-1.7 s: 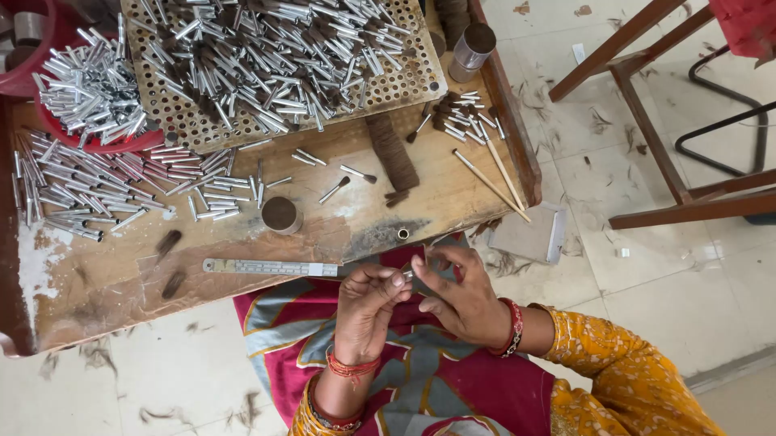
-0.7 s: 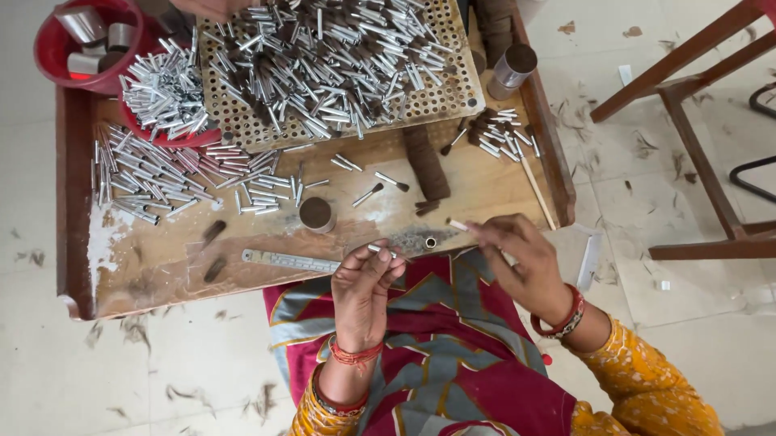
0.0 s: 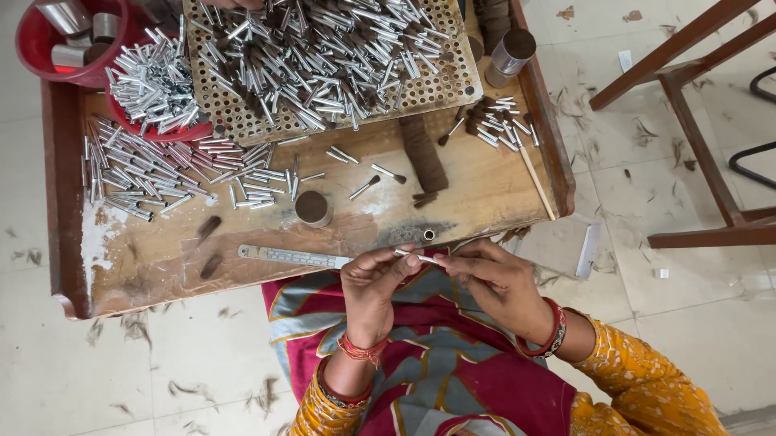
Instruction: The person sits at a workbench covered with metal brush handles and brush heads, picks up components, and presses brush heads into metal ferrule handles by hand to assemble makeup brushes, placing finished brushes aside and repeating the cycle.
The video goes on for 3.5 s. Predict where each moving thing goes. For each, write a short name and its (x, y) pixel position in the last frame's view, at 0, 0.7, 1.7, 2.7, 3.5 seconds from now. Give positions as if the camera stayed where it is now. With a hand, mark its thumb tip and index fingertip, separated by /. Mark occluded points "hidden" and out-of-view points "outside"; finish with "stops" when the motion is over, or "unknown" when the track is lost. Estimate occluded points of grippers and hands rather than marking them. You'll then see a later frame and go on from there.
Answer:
silver ferrule with brown bristles: (406, 253) (425, 260) (423, 270) (370, 259) (375, 278)
wooden stick with metal tip: (458, 269) (511, 194) stops
left hand: (408, 262)/(403, 250) (428, 276)/(424, 265) (423, 286)/(408, 275) (345, 277)/(333, 255) (375, 290)/(355, 275)
right hand: (466, 275)/(443, 259) (434, 266)/(430, 255) (429, 279)/(432, 272) (385, 272)/(377, 263) (390, 290)/(385, 279)

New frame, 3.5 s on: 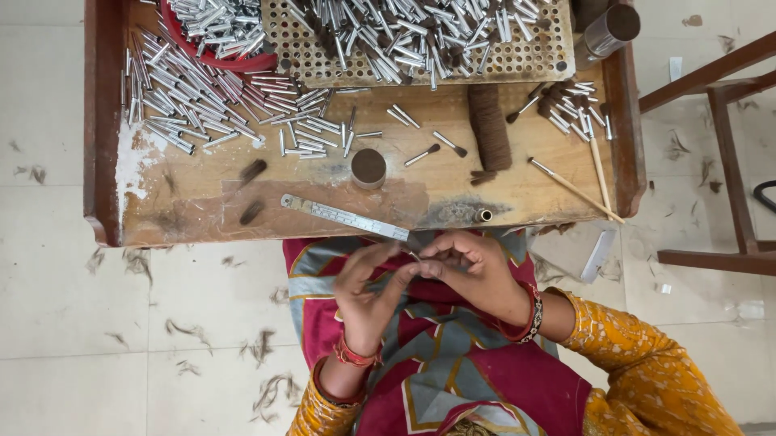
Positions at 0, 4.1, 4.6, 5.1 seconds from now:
right hand: (426, 270)/(424, 258) (458, 150)/(448, 128) (442, 161)/(438, 152) (388, 191)/(380, 147)

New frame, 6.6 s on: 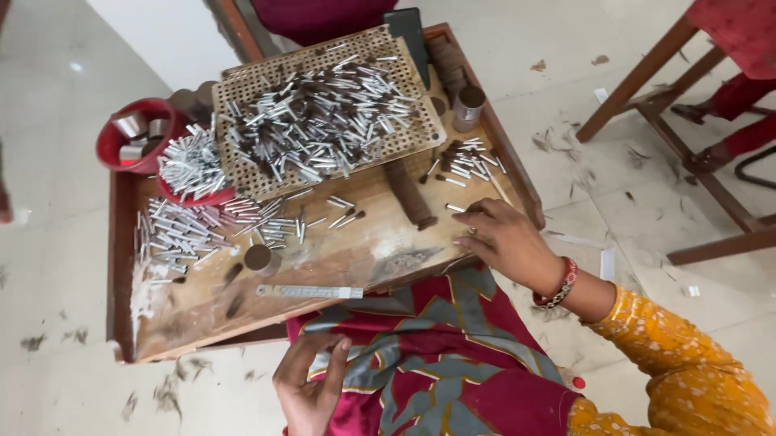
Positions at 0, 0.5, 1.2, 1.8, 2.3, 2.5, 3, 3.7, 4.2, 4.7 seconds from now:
small brass shaping cup: (472, 233) (493, 230) (490, 215) (487, 201) stops
long stack of brown bristles: (407, 191) (430, 198) (421, 224) (426, 207) stops
left hand: (344, 340)/(338, 337) (418, 202)/(404, 174) (420, 197)/(408, 181) (403, 215)/(391, 193) (413, 253)/(402, 221) (408, 258)/(399, 223) (406, 247)/(403, 231) (441, 255)/(427, 215) (446, 251)/(435, 216) (441, 246)/(436, 218)
right hand: (461, 240)/(458, 215) (480, 242)/(482, 214) (451, 262)/(444, 246) (459, 218)/(440, 184) (477, 243)/(456, 204) (487, 246)/(462, 205) (467, 263)/(456, 249) (454, 244)/(445, 226) (452, 244)/(449, 230) (452, 244)/(456, 231)

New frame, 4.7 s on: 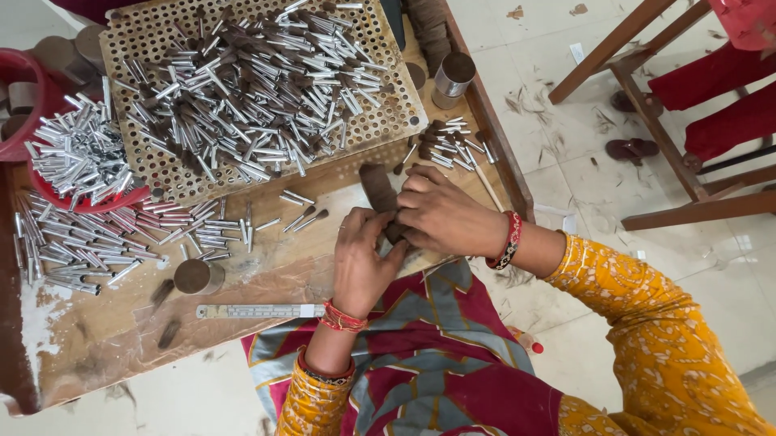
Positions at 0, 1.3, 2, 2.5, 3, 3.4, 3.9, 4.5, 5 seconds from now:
long stack of brown bristles: (383, 201) (389, 205) (375, 188) (380, 203) (388, 209) (383, 211) (385, 203) (379, 200) (378, 201)
small tuft of brown bristles: hidden (450, 243) (403, 251) hidden hidden hidden hidden hidden hidden
left hand: (398, 245)/(390, 213) (408, 262)/(393, 220) (373, 236)/(358, 215) (376, 266)/(351, 211) (367, 244)/(350, 192) (345, 268)/(339, 205) (370, 293)/(358, 230) (401, 244)/(390, 226) (403, 252)/(390, 226)
right hand: (411, 244)/(415, 228) (460, 256)/(460, 238) (417, 268)/(413, 247) (434, 240)/(414, 183) (440, 226)/(409, 173) (432, 244)/(392, 182) (467, 279)/(428, 202) (440, 273)/(413, 261) (421, 268)/(414, 259)

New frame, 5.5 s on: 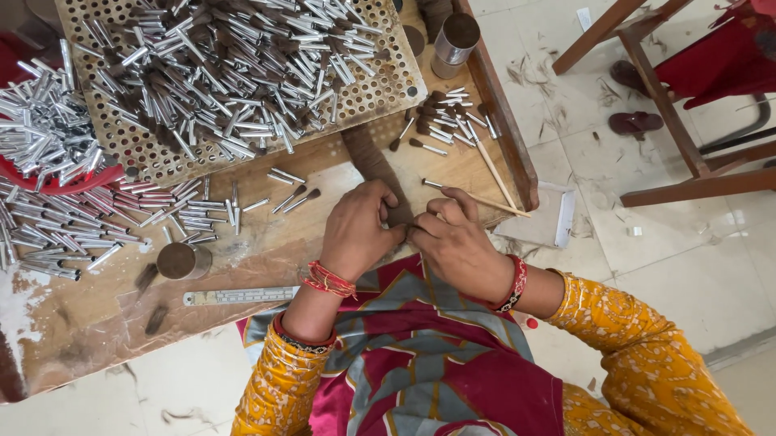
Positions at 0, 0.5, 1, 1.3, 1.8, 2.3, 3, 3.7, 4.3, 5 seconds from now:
small brass shaping cup: (463, 197) (463, 197) (463, 197) (463, 197) (463, 197) (463, 197) (411, 262) (396, 277) (392, 278) (378, 256)
small tuft of brown bristles: hidden hidden (402, 264) (409, 267) (418, 272) (486, 230) (417, 253) hidden hidden hidden
left hand: (403, 231)/(388, 205) (395, 216)/(381, 198) (398, 271)/(392, 255) (402, 270)/(403, 266) (417, 272)/(423, 271) (471, 216)/(459, 191) (403, 271)/(399, 255) (390, 284)/(380, 261) (389, 288)/(366, 253) (282, 297)/(274, 294)
right hand: (423, 244)/(412, 234) (422, 249)/(420, 242) (433, 274)/(422, 256) (431, 283)/(421, 266) (432, 281)/(427, 265) (490, 240)/(491, 232) (431, 258)/(423, 251) (409, 296)/(398, 262) (404, 292)/(387, 257) (389, 265)/(385, 251)

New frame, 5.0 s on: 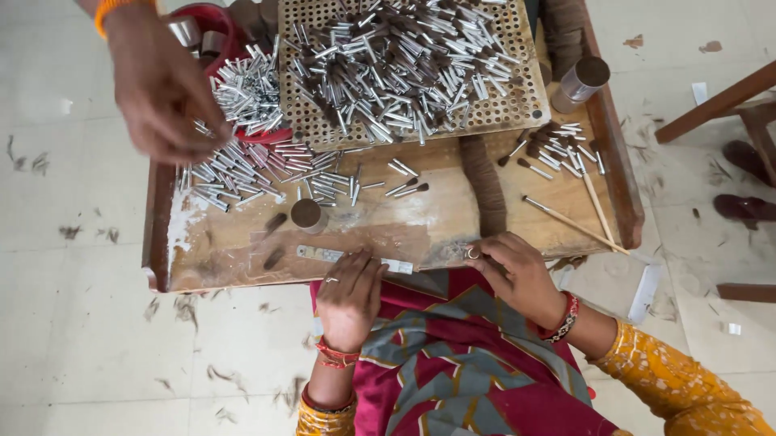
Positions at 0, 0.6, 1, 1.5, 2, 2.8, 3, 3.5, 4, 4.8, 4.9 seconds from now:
small tuft of brown bristles: hidden hidden hidden hidden hidden hidden hidden (465, 255) (461, 254) (463, 286) (462, 287)
left hand: (380, 266)/(375, 260) (436, 278)/(426, 261) (463, 269)/(450, 249) (465, 267)/(451, 246) (471, 268)/(452, 245) (472, 266)/(455, 246) (471, 265)/(456, 247) (459, 264)/(455, 248) (462, 267)/(455, 251) (456, 292)/(465, 292) (458, 294)/(464, 292)
right hand: (476, 265)/(476, 251) (471, 263)/(472, 254) (475, 260)/(473, 247) (475, 266)/(474, 250) (477, 265)/(471, 247) (476, 272)/(470, 253) (477, 272)/(471, 253) (471, 274)/(464, 244) (466, 258)/(464, 252) (479, 291)/(472, 282) (480, 290)/(471, 281)

